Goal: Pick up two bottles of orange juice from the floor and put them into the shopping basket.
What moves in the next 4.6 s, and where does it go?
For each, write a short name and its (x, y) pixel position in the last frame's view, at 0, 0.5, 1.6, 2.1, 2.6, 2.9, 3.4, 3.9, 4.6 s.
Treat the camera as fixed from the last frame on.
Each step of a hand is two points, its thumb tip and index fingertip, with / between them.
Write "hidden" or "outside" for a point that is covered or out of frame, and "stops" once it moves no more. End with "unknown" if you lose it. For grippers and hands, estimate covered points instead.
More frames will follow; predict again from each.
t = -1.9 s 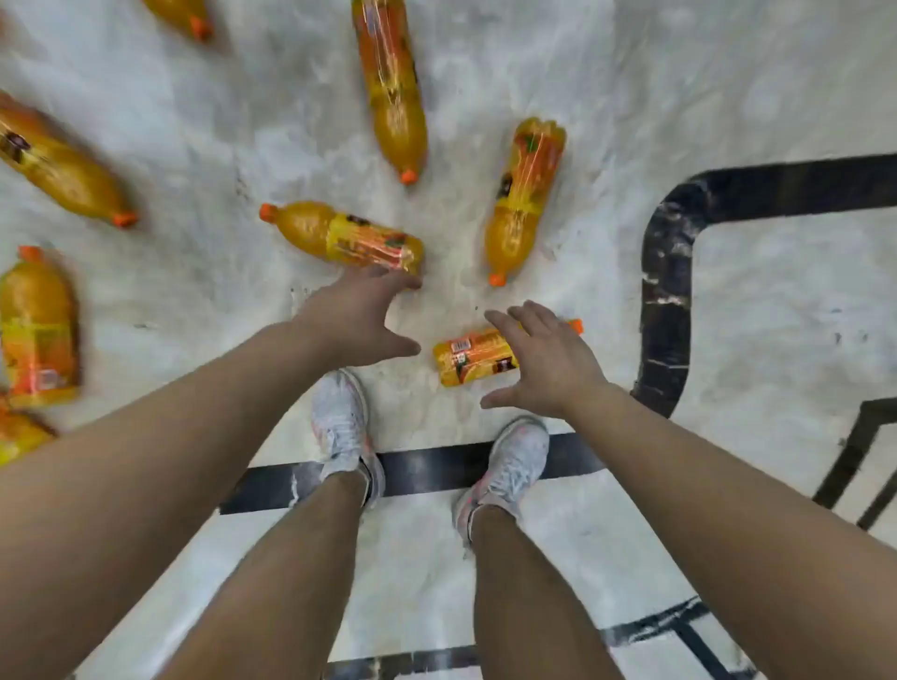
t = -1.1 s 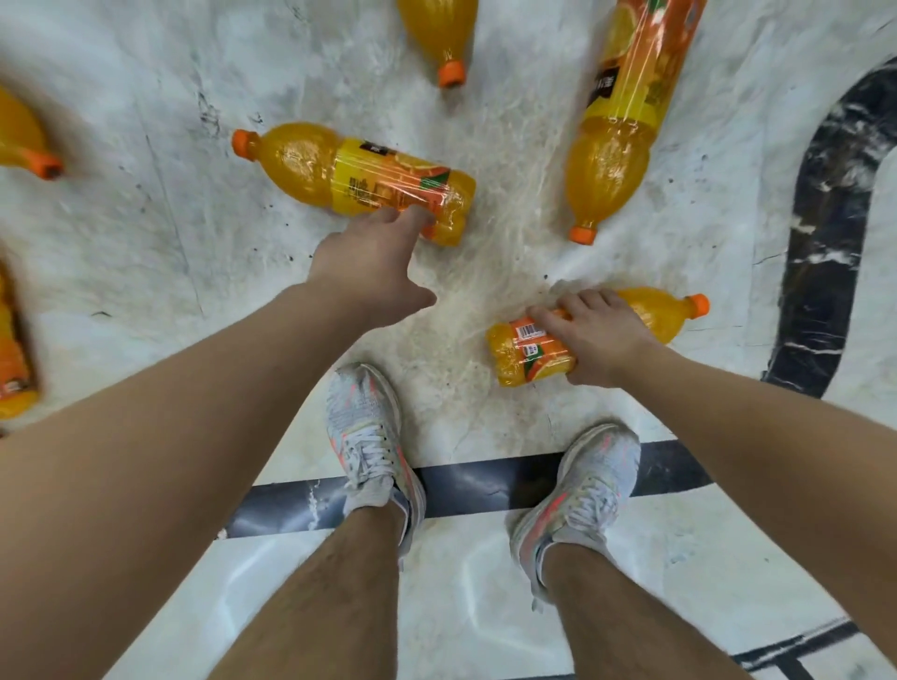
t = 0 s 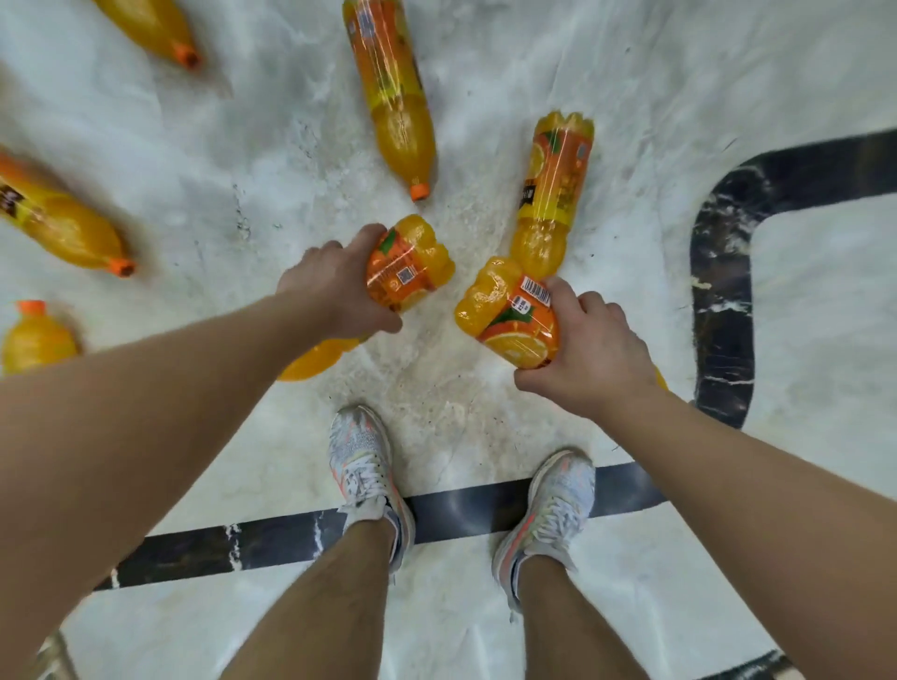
orange juice bottle: (549, 334) hidden hidden hidden hidden hidden hidden hidden outside
orange juice bottle: (367, 299) hidden hidden hidden hidden hidden hidden hidden outside

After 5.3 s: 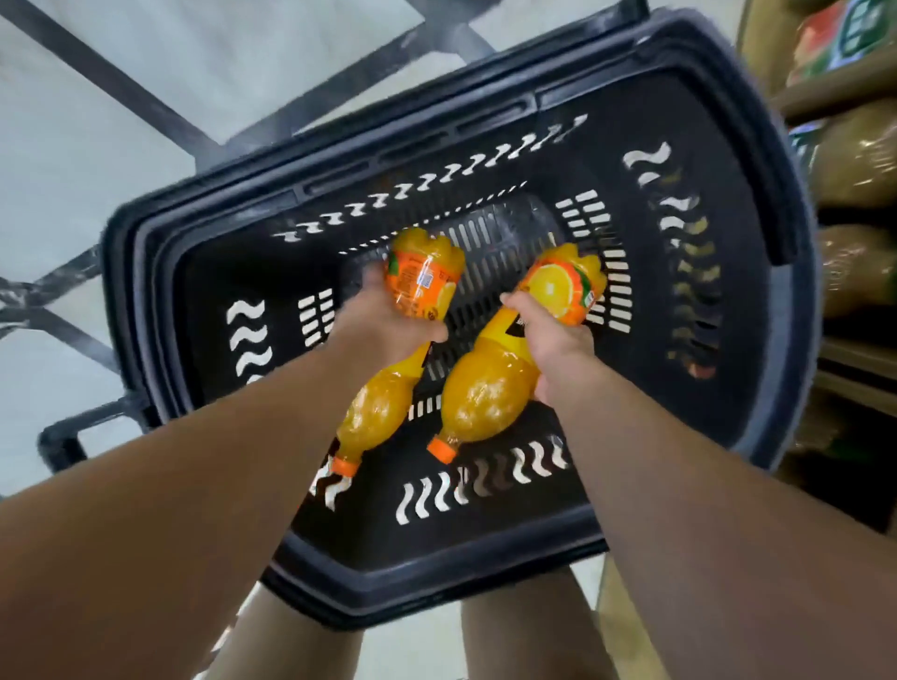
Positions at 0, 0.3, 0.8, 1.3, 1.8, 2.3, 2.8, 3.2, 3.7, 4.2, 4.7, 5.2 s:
orange juice bottle: (514, 348) (488, 333) (484, 323) (505, 369) (505, 369) (505, 369) hidden hidden hidden hidden hidden hidden
orange juice bottle: (399, 348) (409, 321) (428, 303) (429, 369) (429, 369) (429, 369) hidden hidden hidden hidden hidden hidden
left hand: (448, 332)/(384, 265) (451, 312)/(404, 259) (453, 330)/(424, 239) (492, 388)/(538, 121) unknown
right hand: (494, 289)/(549, 323) (472, 292)/(522, 315) (468, 313)/(524, 310) (532, 360)/(640, 159) unknown

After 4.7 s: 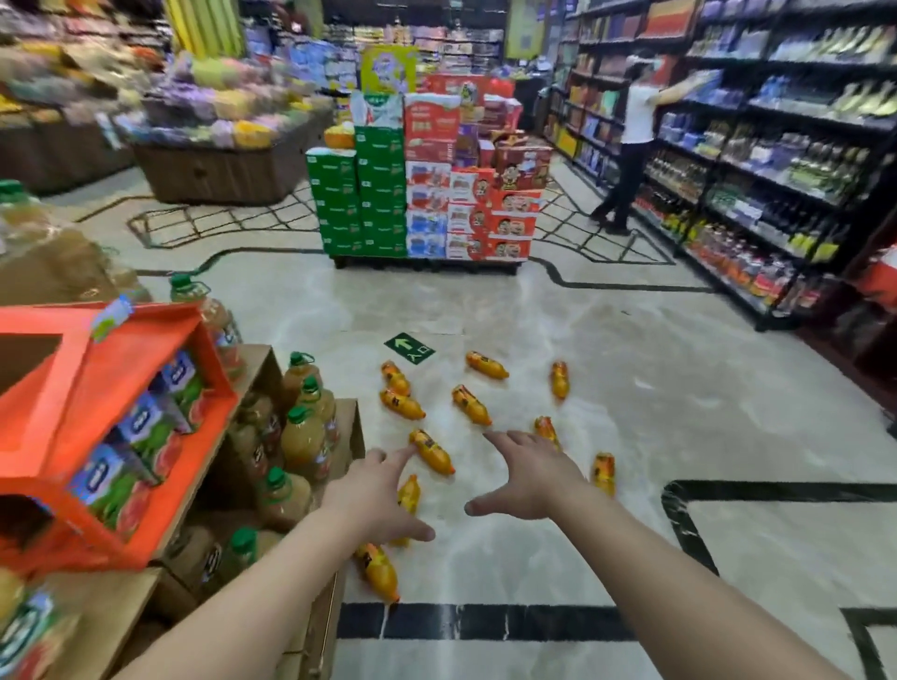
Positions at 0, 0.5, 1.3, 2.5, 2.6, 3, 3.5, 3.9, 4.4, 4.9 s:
orange juice bottle: (406, 505) (406, 505) (406, 505) (406, 503) (407, 500) (411, 506) (414, 489) (412, 437) (402, 353) (371, 292)
orange juice bottle: (376, 571) (376, 571) (376, 571) (376, 571) (376, 571) (374, 566) (382, 550) (384, 479) (361, 388) (324, 324)
left hand: (441, 534)/(414, 439) (404, 449)/(365, 406) (389, 475)/(364, 469) (390, 526)/(368, 522) (390, 529)/(366, 526) (390, 545)/(352, 548) (391, 526)/(359, 531) (395, 455)/(362, 457) (377, 369)/(338, 358) (347, 305)/(280, 287)
right hand: (466, 505)/(487, 425) (407, 426)/(423, 386) (388, 461)/(407, 442) (395, 510)/(418, 495) (397, 508)/(416, 492) (407, 521)/(416, 496) (409, 502)/(418, 479) (407, 449)/(417, 423) (395, 370)/(412, 333) (357, 312)/(372, 265)

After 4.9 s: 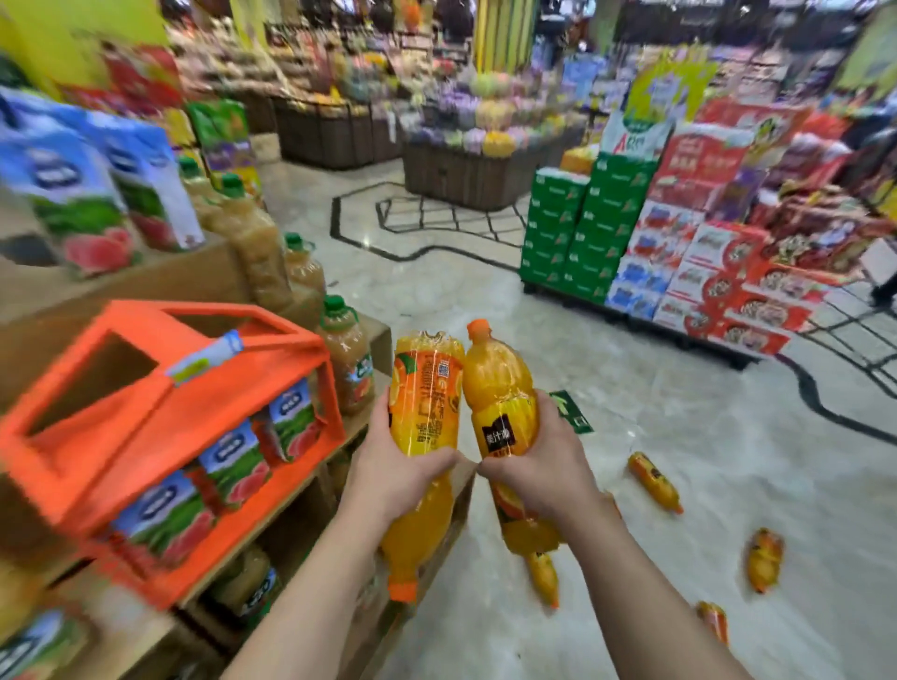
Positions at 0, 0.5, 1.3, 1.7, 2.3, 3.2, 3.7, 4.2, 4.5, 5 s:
orange juice bottle: (506, 437) (304, 548) hidden hidden hidden outside outside outside outside outside
orange juice bottle: (421, 460) outside hidden hidden hidden outside outside outside outside outside
left hand: (460, 454)/(392, 381) outside/(1, 621) unknown
right hand: (472, 465)/(528, 388) (271, 651)/(324, 449) unknown

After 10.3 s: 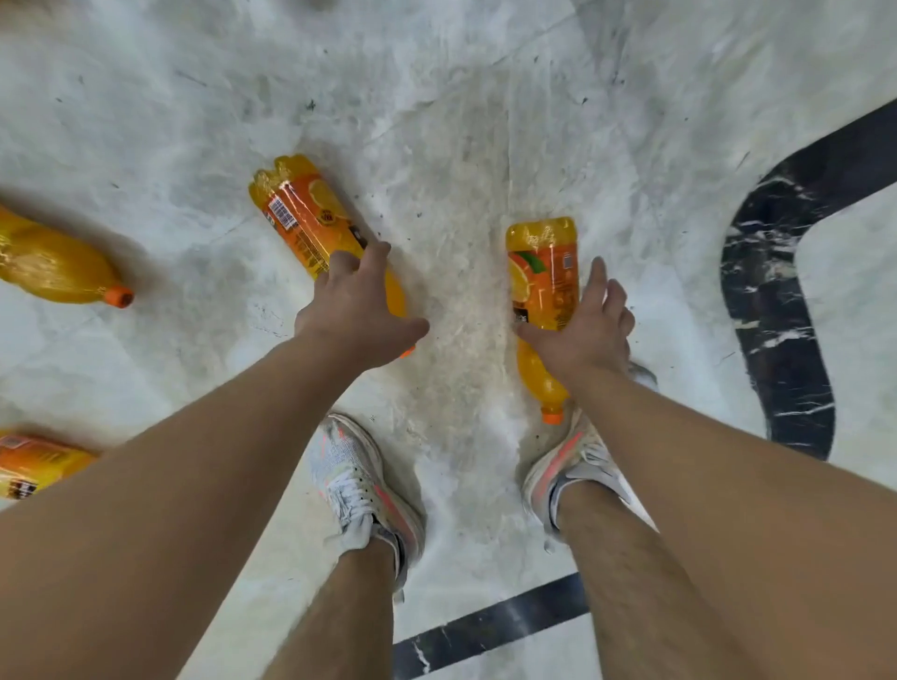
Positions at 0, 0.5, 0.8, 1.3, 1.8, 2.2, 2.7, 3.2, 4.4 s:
orange juice bottle: (544, 315) (555, 319) (544, 333) (506, 319) (600, 202) hidden hidden hidden hidden
orange juice bottle: (332, 250) (332, 250) (335, 257) (335, 263) (267, 200) hidden hidden hidden hidden
left hand: (420, 322)/(380, 242) (398, 305)/(356, 233) (391, 247)/(279, 215) (372, 245)/(287, 235) (327, 147)/outside unknown
right hand: (517, 324)/(599, 263) (518, 314)/(594, 252) (502, 332)/(577, 254) (468, 318)/(535, 234) (454, 161)/outside unknown

